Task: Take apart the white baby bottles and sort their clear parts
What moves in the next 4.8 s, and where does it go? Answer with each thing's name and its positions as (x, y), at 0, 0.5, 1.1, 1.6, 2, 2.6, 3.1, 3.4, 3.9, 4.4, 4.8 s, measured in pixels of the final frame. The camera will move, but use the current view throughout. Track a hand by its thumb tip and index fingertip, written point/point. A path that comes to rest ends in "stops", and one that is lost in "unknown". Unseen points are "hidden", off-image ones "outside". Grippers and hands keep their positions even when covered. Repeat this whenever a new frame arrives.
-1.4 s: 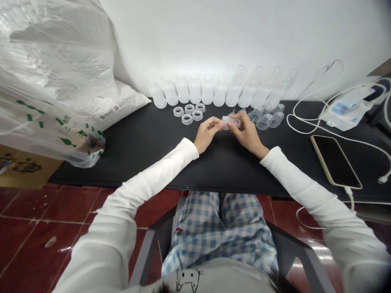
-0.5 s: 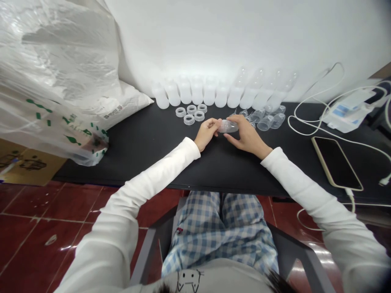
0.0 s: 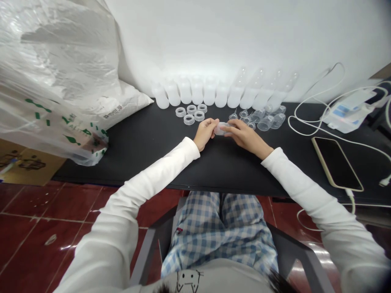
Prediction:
clear dome cap: (228, 129) (228, 131) (235, 123) (227, 127) (226, 131) (232, 124) (276, 101) (306, 101) (284, 130) (282, 131) (281, 132)
translucent screw ring: (219, 129) (220, 130) (226, 124) (219, 127) (219, 130) (220, 125) (217, 124) (214, 122) (216, 120) (223, 119) (225, 125)
clear bottle nipple: hidden hidden hidden hidden hidden (226, 124) (222, 122) (216, 122) (220, 118) (228, 119) (230, 126)
left hand: (222, 115)/(214, 128) (227, 113)/(215, 129) (230, 123)/(222, 126) (224, 112)/(215, 126) (224, 112)/(215, 128) (221, 115)/(218, 125) (214, 112)/(214, 124) (210, 112)/(213, 122) (213, 114)/(215, 119) (224, 119)/(223, 121) (231, 125)/(224, 121)
right hand: (227, 133)/(219, 129) (230, 136)/(223, 139) (229, 129)/(232, 119) (233, 132)/(222, 134) (229, 137)/(223, 144) (228, 131)/(228, 122) (267, 103)/(271, 94) (293, 103)/(298, 100) (275, 128)/(287, 125) (258, 108)/(259, 110) (227, 129)/(233, 129)

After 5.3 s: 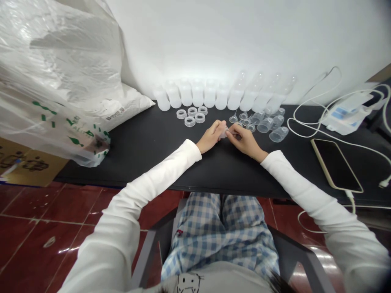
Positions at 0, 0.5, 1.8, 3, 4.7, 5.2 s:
translucent screw ring: (222, 129) (215, 126) (180, 123) stops
clear bottle nipple: (228, 132) (236, 125) (248, 130) (244, 131) stops
white baby bottle: (235, 98) (235, 98) (235, 98) (235, 98) (221, 118) (217, 121)
clear dome cap: (242, 77) (242, 77) (242, 77) (242, 77) (245, 115) (245, 119)
translucent screw ring: (239, 86) (239, 86) (239, 86) (239, 86) (238, 115) (234, 120)
left hand: (227, 119)/(225, 131) (217, 109)/(218, 123) (180, 121)/(176, 120) (213, 120)/(215, 120) (224, 124)/(218, 110) (208, 102)/(211, 117)
right hand: (225, 133)/(230, 137) (233, 130)/(234, 126) (242, 129)/(247, 124) (246, 110)/(250, 103) (247, 98)/(243, 111) (238, 113)/(237, 112)

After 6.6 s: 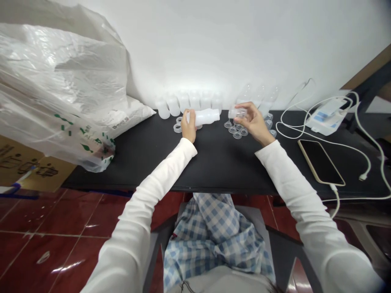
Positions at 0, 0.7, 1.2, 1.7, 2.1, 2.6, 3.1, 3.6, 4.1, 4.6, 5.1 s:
clear dome cap: (241, 112) (265, 107) (261, 108) (250, 114) (235, 126) (229, 130) (226, 130) (232, 128) (227, 131) (231, 131) (227, 131)
translucent screw ring: (232, 112) (260, 107) (254, 109) (243, 115) (227, 127) (221, 131) (218, 131) (224, 129) (219, 133) (225, 131) (220, 131)
right hand: (233, 118)/(236, 107) (275, 94)/(266, 105) (264, 100)/(257, 107) (250, 105)/(248, 111) (227, 119)/(235, 125) (221, 128)/(228, 134) (218, 131)/(221, 129) (230, 119)/(233, 129) (221, 126)/(229, 132) (228, 120)/(231, 131) (220, 129)/(225, 132)

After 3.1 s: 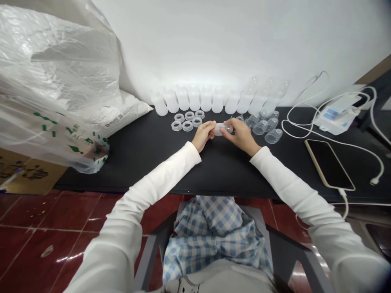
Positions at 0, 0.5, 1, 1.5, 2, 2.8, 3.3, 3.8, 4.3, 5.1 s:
clear dome cap: (227, 129) (233, 127) (228, 131) (233, 130) (229, 129) (231, 127) (223, 129) (227, 128) (223, 130) (219, 131)
translucent screw ring: (218, 129) (225, 128) (220, 131) (226, 130) (220, 129) (222, 127) (215, 129) (217, 128) (215, 129) (208, 129)
clear bottle nipple: hidden hidden hidden hidden hidden hidden hidden (223, 128) (219, 129) (213, 130)
left hand: (218, 119)/(212, 130) (226, 126)/(222, 132) (219, 121)/(212, 133) (228, 132)/(224, 134) (219, 128)/(215, 133) (224, 126)/(218, 132) (213, 122)/(209, 131) (217, 124)/(217, 131) (213, 122)/(210, 131) (212, 115)/(205, 129)
right hand: (218, 129)/(222, 127) (232, 117)/(235, 127) (222, 125)/(231, 131) (230, 118)/(233, 129) (221, 128)/(226, 131) (224, 122)/(223, 123) (219, 135)/(213, 129) (220, 134)/(221, 124) (222, 134)/(213, 129) (220, 134)/(214, 134)

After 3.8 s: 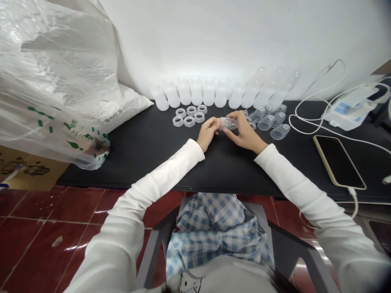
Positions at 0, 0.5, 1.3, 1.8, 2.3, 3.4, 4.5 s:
clear dome cap: (231, 124) (228, 125) (223, 127) (266, 131) hidden hidden hidden
translucent screw ring: (221, 124) (219, 125) (211, 124) (216, 122) (218, 119) (200, 123) (169, 115)
clear bottle nipple: (227, 124) (223, 124) (216, 125) (223, 122) (225, 120) (242, 112) (234, 111)
left hand: (220, 119)/(220, 126) (216, 117)/(213, 127) (216, 109)/(209, 124) (217, 110)/(212, 124) (218, 111)/(216, 122) (204, 104)/(205, 122) (174, 113)/(172, 115)
right hand: (223, 129)/(225, 119) (225, 129)/(217, 124) (223, 130)/(218, 130) (257, 134)/(266, 123) (234, 123)/(237, 118) (240, 115)/(238, 112) (234, 105)/(231, 106)

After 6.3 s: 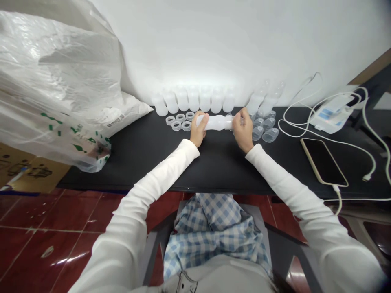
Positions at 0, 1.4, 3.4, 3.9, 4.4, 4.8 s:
white baby bottle: (211, 123) (206, 120) (203, 119) (201, 104) (217, 104) (241, 96)
clear cap with ring and nipple: (234, 122) (228, 122) (226, 123) (230, 126) (260, 117) (268, 113)
left hand: (208, 110)/(206, 119) (199, 102)/(202, 115) (193, 102)/(197, 111) (200, 105)/(203, 109) (222, 112)/(215, 107) (246, 101)/(240, 92)
right hand: (229, 115)/(225, 113) (220, 129)/(223, 122) (219, 133)/(223, 116) (233, 117)/(228, 124) (237, 120)/(230, 114) (288, 102)/(266, 109)

